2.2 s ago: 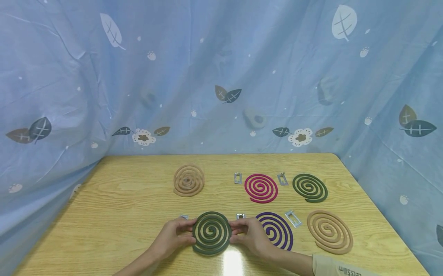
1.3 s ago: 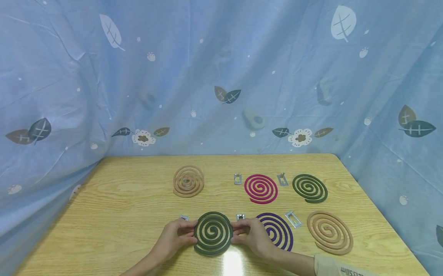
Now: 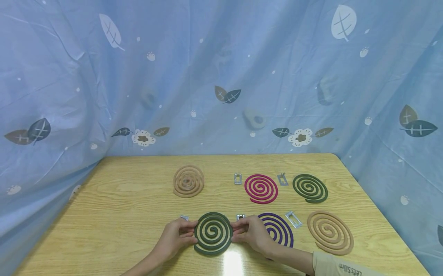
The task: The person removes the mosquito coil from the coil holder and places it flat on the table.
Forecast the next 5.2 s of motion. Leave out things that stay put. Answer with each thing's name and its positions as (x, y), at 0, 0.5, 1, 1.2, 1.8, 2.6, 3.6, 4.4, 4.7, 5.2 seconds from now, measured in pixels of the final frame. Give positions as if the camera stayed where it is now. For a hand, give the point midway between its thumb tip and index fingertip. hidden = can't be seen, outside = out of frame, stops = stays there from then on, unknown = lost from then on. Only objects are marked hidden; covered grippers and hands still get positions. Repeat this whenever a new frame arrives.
left hand: (198, 235) (199, 236) (199, 236) (199, 237) (199, 237) (199, 237) (200, 236) (185, 209) (181, 201) (175, 192)
right hand: (231, 237) (232, 237) (232, 237) (233, 237) (233, 237) (234, 237) (232, 230) (223, 209) (215, 200) (208, 186)

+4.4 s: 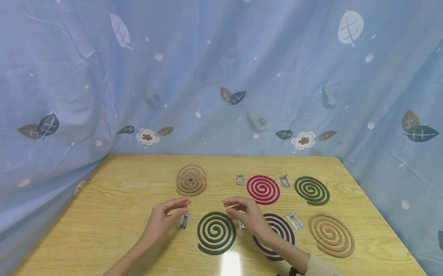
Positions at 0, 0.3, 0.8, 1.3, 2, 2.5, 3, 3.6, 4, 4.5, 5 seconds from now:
left hand: (188, 206) (184, 199) (179, 190) (175, 182) (175, 179) stops
right hand: (225, 208) (218, 199) (212, 185) (209, 179) stops

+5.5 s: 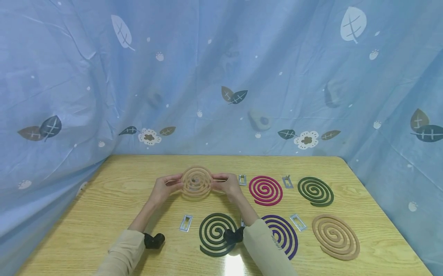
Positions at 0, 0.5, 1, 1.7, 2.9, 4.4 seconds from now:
tan mosquito coil: (197, 183) (199, 185) (203, 186) (207, 187) (214, 188) (220, 189)
left hand: (183, 181) (185, 183) (189, 184) (193, 185) (201, 187) (208, 188)
right hand: (211, 181) (214, 183) (217, 185) (221, 187) (229, 188) (234, 189)

